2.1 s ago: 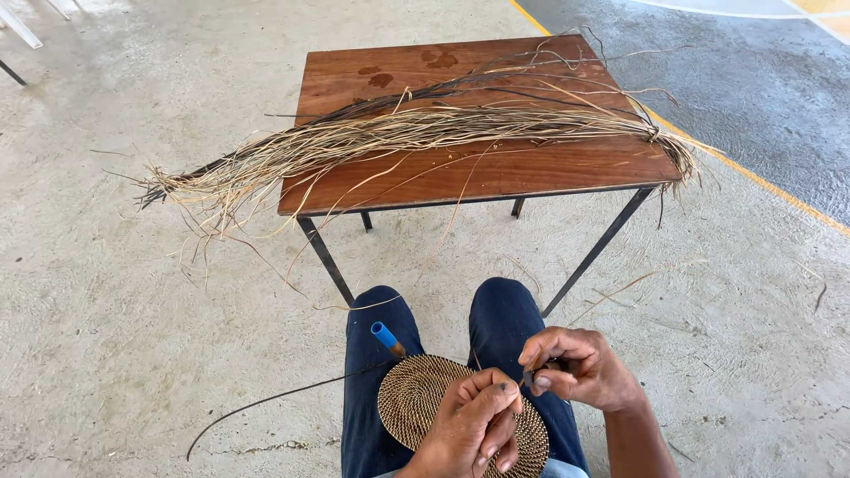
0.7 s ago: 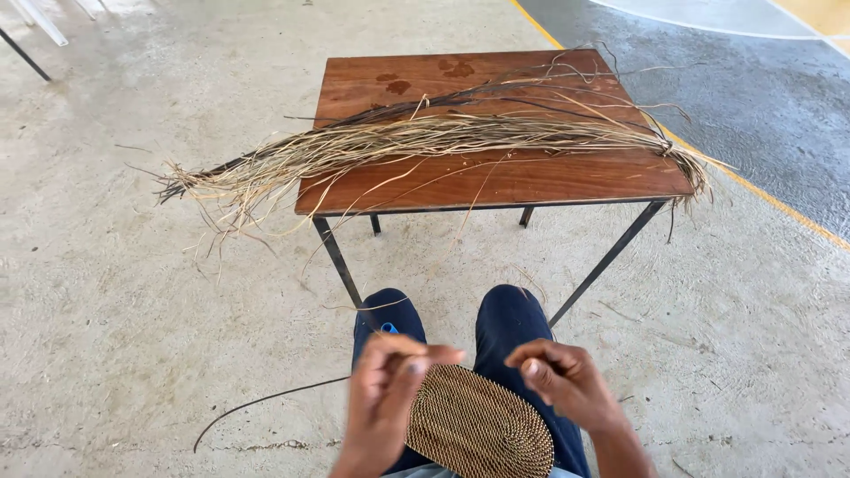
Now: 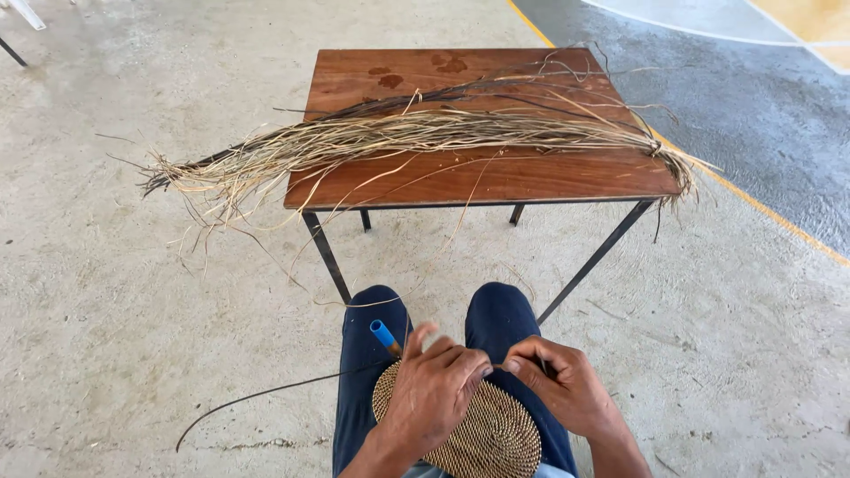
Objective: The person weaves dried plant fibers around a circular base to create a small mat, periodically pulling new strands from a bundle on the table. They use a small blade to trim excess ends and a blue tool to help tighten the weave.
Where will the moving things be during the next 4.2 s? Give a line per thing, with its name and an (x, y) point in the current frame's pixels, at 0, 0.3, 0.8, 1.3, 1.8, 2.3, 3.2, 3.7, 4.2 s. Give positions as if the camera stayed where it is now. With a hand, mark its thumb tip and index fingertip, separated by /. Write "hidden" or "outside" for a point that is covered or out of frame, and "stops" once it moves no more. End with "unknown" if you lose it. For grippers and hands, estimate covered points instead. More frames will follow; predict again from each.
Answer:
small knife with white-taped wooden handle: (545, 368) (545, 384) (520, 364) (528, 364) (532, 363) (558, 349) (505, 354) (511, 354) (516, 354)
long tan fiber strand: (497, 366) (492, 332) (501, 361) (508, 377) (509, 377) (515, 371) (488, 360) stops
left hand: (486, 371)/(486, 356) (475, 350)/(477, 357) (486, 364)/(492, 380) (493, 377)/(499, 395) (495, 382)/(497, 398) (489, 387)/(493, 402) (487, 375)/(480, 365) stops
right hand: (510, 365)/(509, 368) (541, 337)/(523, 340) (520, 358)/(506, 338) (527, 364)/(525, 347) (530, 359)/(533, 344) (546, 348)/(548, 337) (506, 355)/(500, 345) (514, 349)/(509, 340) (522, 348)/(514, 338)

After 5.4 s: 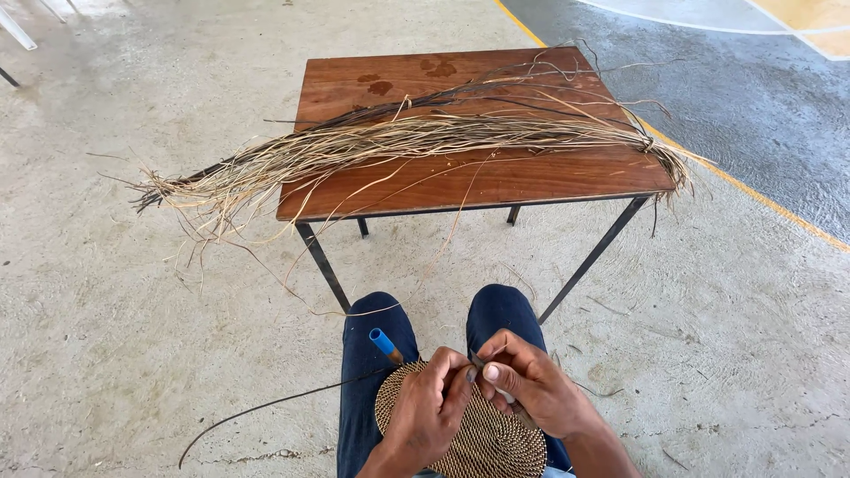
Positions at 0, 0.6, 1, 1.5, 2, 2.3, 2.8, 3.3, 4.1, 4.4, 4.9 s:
oval woven fiber mat: (465, 425) (465, 425) (465, 425) (465, 425) (465, 425) (465, 425) (465, 425) (452, 415) (437, 334) (439, 346) (444, 356)
blue-handled awl: (385, 345) (385, 345) (385, 345) (385, 345) (385, 345) (385, 345) (385, 345) (390, 344) (453, 358) (447, 380) (458, 415)
small knife with white-taped wooden handle: (505, 393) (504, 348) (497, 346) (528, 182) (521, 160) stops
long tan fiber strand: (473, 366) (469, 346) (466, 350) (442, 356) (455, 357) (452, 376) (504, 313) (484, 330) (500, 294) (523, 306) (481, 323)
left hand: (469, 372)/(466, 374) (450, 364)/(447, 374) (449, 370)/(445, 369) (422, 367)/(423, 372) (430, 367)/(431, 376) (448, 377)/(442, 378) (355, 358)/(349, 359) (383, 349)/(386, 354) (442, 297)/(447, 297) (442, 325)/(447, 320) (454, 350)/(455, 345)
right hand: (488, 365)/(482, 365) (506, 349)/(493, 328) (499, 346)/(489, 332) (528, 177)/(518, 180) (514, 190)/(513, 183) (464, 382)/(462, 377) (516, 344)/(504, 344) (497, 357)/(487, 361) (493, 320)/(485, 321) (510, 334)/(501, 330) (476, 360)/(461, 367)

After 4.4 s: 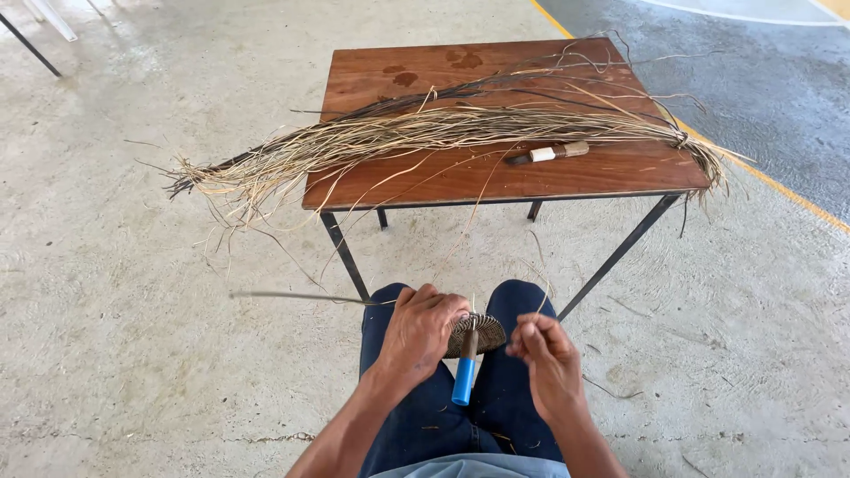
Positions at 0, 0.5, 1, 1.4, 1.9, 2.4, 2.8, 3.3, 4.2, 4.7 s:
oval woven fiber mat: (458, 336) (463, 346) (463, 343) (463, 343) (466, 344) (468, 345) (468, 344) (469, 322) (460, 323) (461, 331)
blue-handled awl: (465, 370) (475, 405) (514, 406) (518, 422) (531, 380) (526, 376) (527, 378) hidden hidden (520, 346)
long tan fiber strand: (543, 300) (501, 315) (496, 330) (483, 338) (518, 295) (510, 291) (507, 289) (527, 312) (560, 348) (552, 359)
left hand: (461, 316)/(467, 311) (473, 341)/(474, 336) (470, 332)/(464, 327) (479, 344)/(472, 336) (464, 349)/(467, 337) (465, 355)/(466, 341) (466, 351)/(467, 336) (466, 296)/(477, 292) (459, 290)/(465, 288) (454, 321)/(468, 310)
right hand: (530, 328)/(520, 323) (495, 352)/(479, 358) (498, 366)/(492, 364) (481, 366)/(477, 369) (502, 324)/(496, 322) (495, 318)/(487, 321) (489, 322)/(484, 328) (514, 279)/(528, 254) (823, 379)/(811, 350) (501, 297)/(492, 294)

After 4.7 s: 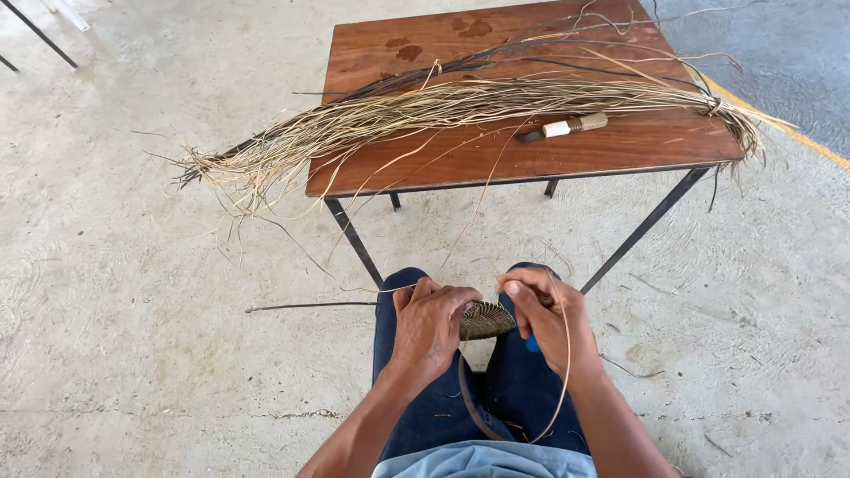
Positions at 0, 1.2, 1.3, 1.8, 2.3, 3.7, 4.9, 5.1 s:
blue-handled awl: (534, 335) (530, 374) (521, 373) (504, 385) (510, 393) (548, 327) (551, 315) (542, 327)
long tan fiber strand: (567, 348) (504, 366) (499, 355) (497, 342) (498, 345) (504, 309) (525, 358) (530, 368)
left hand: (465, 310)/(479, 298) (480, 317)/(474, 310) (482, 316)/(478, 308) (484, 324)/(481, 310) (486, 330)/(481, 316) (478, 304)/(488, 298) (470, 330)/(485, 321) (472, 330)/(484, 324)
right hand: (513, 285)/(504, 281) (521, 380)/(530, 348) (514, 380)/(514, 351) (503, 349)/(487, 345) (510, 354)/(486, 351) (513, 309)/(511, 302) (522, 297)/(518, 289) (524, 284)/(522, 279)

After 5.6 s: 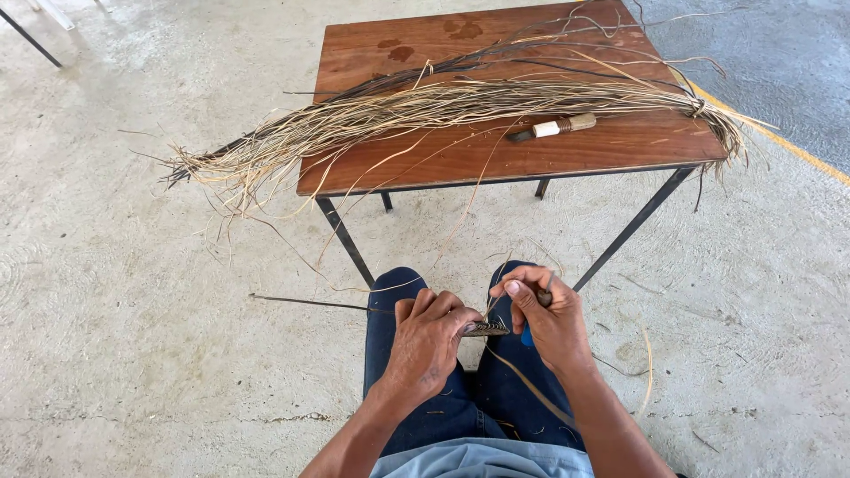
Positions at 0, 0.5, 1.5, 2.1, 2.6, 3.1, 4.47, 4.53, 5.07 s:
blue-handled awl: (531, 327) (521, 315) (520, 328) (587, 404) (686, 417) (796, 432) (508, 315) (509, 317) (566, 354)
long tan fiber strand: (518, 374) (511, 384) (486, 285) (521, 365) (527, 365) (531, 364) (496, 351) (492, 323) (498, 346)
left hand: (466, 328)/(479, 321) (463, 330)/(478, 321) (478, 292)/(479, 288) (469, 306)/(477, 298) (471, 306)/(470, 301) (473, 302)/(475, 296) (480, 289)/(481, 284) (480, 286)/(480, 283) (476, 283)/(473, 280)
right hand: (511, 284)/(504, 283) (490, 303)/(484, 307) (494, 311)/(488, 294) (590, 385)/(575, 375) unknown

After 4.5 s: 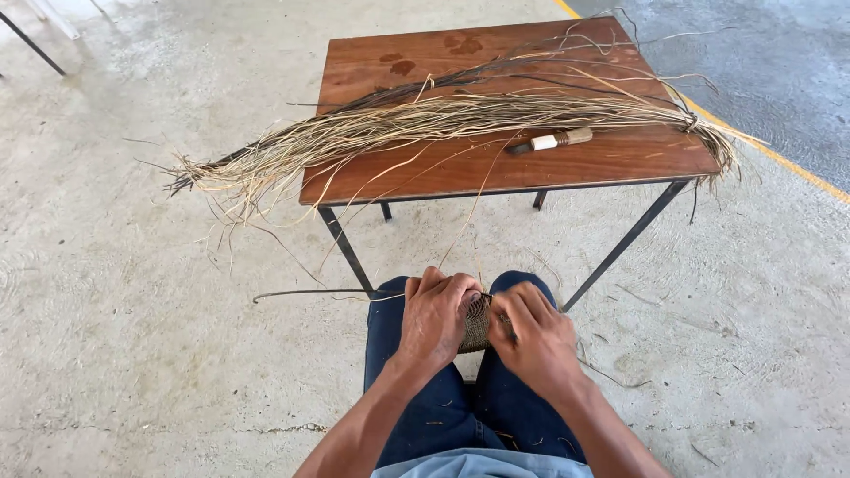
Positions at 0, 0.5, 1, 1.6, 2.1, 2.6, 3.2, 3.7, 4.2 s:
blue-handled awl: (506, 325) (563, 362) (641, 413) (540, 330) (538, 334) (530, 351) (520, 319) (529, 359) (541, 350)
long tan fiber strand: (489, 332) (495, 354) (518, 382) (526, 360) (534, 370) (514, 356) (510, 351) (537, 321) (536, 318)
left hand: (477, 295)/(477, 291) (473, 292)/(470, 289) (474, 303)/(471, 299) (467, 320)/(473, 311) (465, 325)/(475, 310) (470, 322)/(474, 313) (473, 318)/(474, 312) (469, 307)/(477, 298) (471, 322)/(473, 310)
right hand: (497, 320)/(499, 312) (512, 323)/(501, 314) (675, 351)/(647, 319) (528, 272)/(524, 273) (526, 276)/(522, 276) (491, 303)/(485, 310) (485, 309)/(482, 312) (504, 351)/(505, 330) (513, 325)/(506, 323)

